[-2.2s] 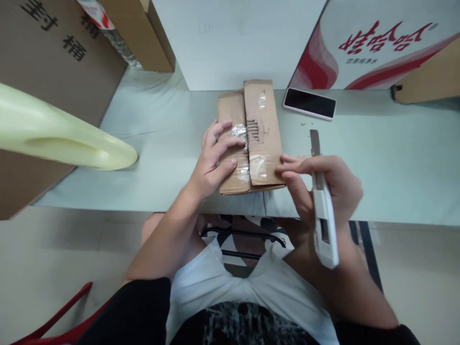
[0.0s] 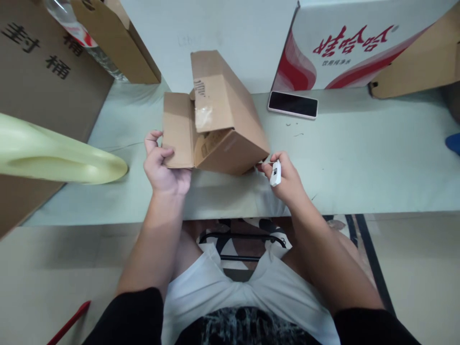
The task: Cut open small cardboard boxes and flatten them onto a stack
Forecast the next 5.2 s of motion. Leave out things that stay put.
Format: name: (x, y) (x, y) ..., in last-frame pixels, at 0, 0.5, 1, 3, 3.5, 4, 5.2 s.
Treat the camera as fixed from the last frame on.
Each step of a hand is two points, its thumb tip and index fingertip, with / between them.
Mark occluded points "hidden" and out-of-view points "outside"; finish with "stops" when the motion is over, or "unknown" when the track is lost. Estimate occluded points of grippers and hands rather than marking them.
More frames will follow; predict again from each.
white utility knife: (275, 172) (295, 165) (286, 164) (328, 162) (339, 168) (323, 158) (304, 170)
small taped cardboard box: (216, 120) (240, 116) (237, 125) (242, 149) (213, 152) (221, 167) (210, 114)
left hand: (173, 153)/(156, 136) (202, 156)/(183, 129) unknown
right hand: (261, 164)/(272, 162) (274, 155)/(292, 154) (268, 158)/(286, 155) (305, 147)/(320, 150) (308, 152)/(312, 151) (294, 147)/(302, 144) (272, 156)/(268, 156)

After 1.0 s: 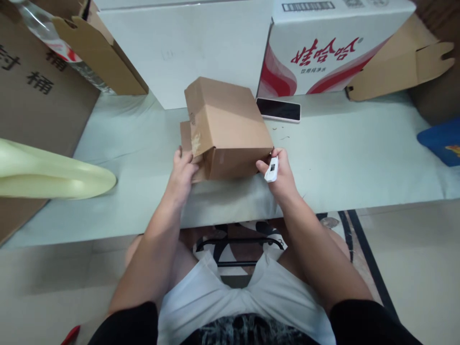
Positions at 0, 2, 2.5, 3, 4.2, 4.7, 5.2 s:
white utility knife: (272, 168) (311, 164) (318, 170) (306, 160) (288, 173) outside outside
small taped cardboard box: (226, 131) (232, 154) (203, 160) (214, 174) (197, 122) (448, 66) outside
right hand: (255, 163)/(272, 159) (288, 151)/(303, 153) (288, 157)/(294, 155) (278, 152)/(287, 148) (256, 161)/(255, 161) (418, 158)/(425, 177) (444, 56)/(457, 71)

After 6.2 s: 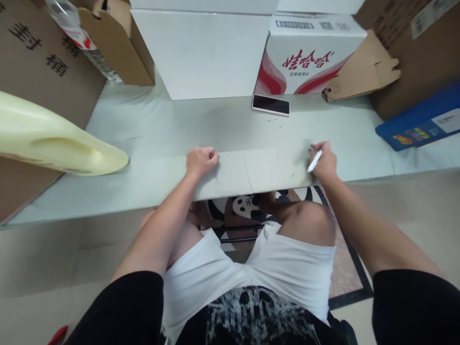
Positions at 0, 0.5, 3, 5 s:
white utility knife: (315, 160) (322, 166) hidden (294, 145)
small brown cardboard box: (121, 46) (121, 46) (180, 120) (231, 143)
left hand: (214, 155)/(210, 161) (219, 156)/(216, 161) (234, 143)/(232, 147) (201, 150)/(192, 131)
right hand: (313, 153)/(313, 151) (322, 163)/(321, 155) unknown

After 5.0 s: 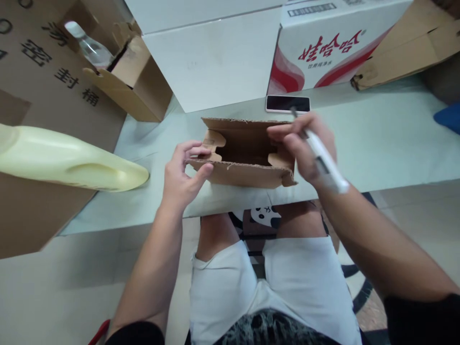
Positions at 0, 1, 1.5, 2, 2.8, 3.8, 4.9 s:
white utility knife: (321, 155) (296, 164) (302, 169) (310, 210) (307, 208) (321, 190) (322, 194)
small brown cardboard box: (244, 155) (245, 157) (228, 139) (257, 154) (267, 176) stops
left hand: (212, 166)/(202, 145) (217, 156)/(209, 129) (187, 155)/(189, 143) unknown
right hand: (283, 139)/(291, 136) (280, 157)/(294, 144) (281, 159)/(289, 156) (275, 189)/(289, 182) (284, 193)/(295, 190) (282, 178)/(281, 175) (281, 180)/(282, 179)

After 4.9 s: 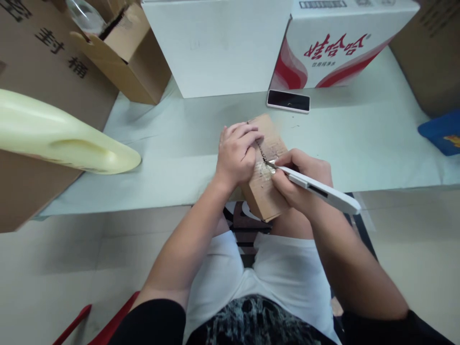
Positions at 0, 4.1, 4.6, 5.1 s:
white utility knife: (314, 188) hidden (343, 225) (355, 231)
small brown cardboard box: (264, 169) hidden (267, 245) (267, 202)

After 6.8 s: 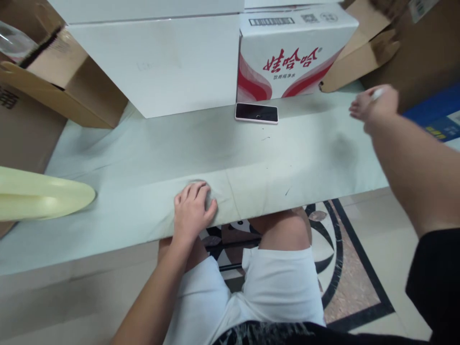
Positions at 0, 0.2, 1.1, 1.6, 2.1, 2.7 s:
white utility knife: hidden (322, 148) (248, 224) (245, 225) (252, 228) (303, 281)
small cardboard box with tabbed flaps: (72, 84) (72, 84) (72, 84) (81, 83) (115, 157) (219, 214)
left hand: (212, 199)/(210, 190) (212, 199)/(210, 190) (167, 156)/(166, 143) (81, 97)/(49, 93) (147, 178)/(157, 177) (208, 195)/(213, 182)

